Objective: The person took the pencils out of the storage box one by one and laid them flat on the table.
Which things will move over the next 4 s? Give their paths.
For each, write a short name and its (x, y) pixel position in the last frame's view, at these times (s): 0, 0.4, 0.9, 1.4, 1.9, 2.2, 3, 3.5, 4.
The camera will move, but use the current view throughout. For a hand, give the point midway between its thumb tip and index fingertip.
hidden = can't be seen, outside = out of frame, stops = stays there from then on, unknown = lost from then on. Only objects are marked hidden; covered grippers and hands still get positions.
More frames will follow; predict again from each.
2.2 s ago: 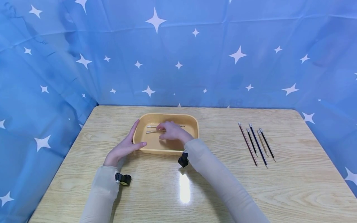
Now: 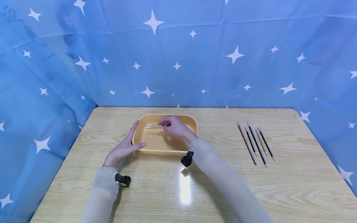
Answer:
light wooden pencil with white eraser: (164, 126) (169, 126) (179, 126) (193, 124) (209, 127) (217, 129) (233, 134) (240, 138) (239, 140)
right hand: (165, 127) (170, 126) (181, 126) (196, 123) (211, 125) (220, 127) (237, 132) (243, 133) (244, 134)

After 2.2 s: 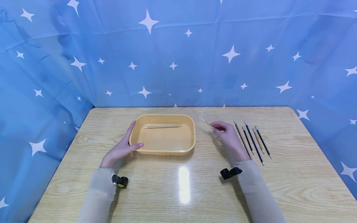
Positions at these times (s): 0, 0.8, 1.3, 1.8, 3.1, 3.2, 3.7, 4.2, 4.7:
light wooden pencil with white eraser: (214, 128) (230, 133) (237, 137) (236, 139) hidden hidden (236, 139) stops
right hand: (217, 126) (234, 131) (240, 132) (241, 133) (230, 128) (228, 127) (212, 123) (191, 121) (172, 125)

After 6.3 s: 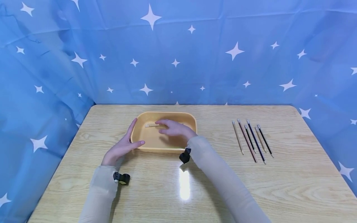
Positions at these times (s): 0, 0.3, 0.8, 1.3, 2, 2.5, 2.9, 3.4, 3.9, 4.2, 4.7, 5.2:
longer light wooden pencil: (165, 125) (164, 127) (165, 130) (165, 134) (165, 135) (165, 133) (165, 129) (167, 125) (172, 121) (176, 117) (187, 116) (201, 118)
right hand: (161, 127) (161, 128) (162, 131) (165, 133) (166, 133) (165, 134) (164, 130) (168, 125) (174, 121) (179, 118) (191, 115) (205, 116)

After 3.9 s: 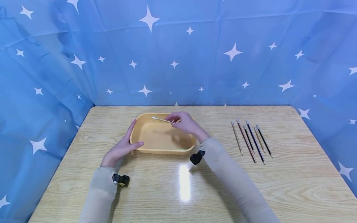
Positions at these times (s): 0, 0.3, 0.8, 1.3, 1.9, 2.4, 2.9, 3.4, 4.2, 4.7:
longer light wooden pencil: (171, 122) (175, 118) (186, 116) (200, 119) (212, 122) (223, 126) (229, 132) (231, 137) stops
right hand: (173, 122) (177, 118) (190, 116) (204, 117) (216, 121) (226, 124) (233, 129) (236, 131) (235, 132) (241, 131)

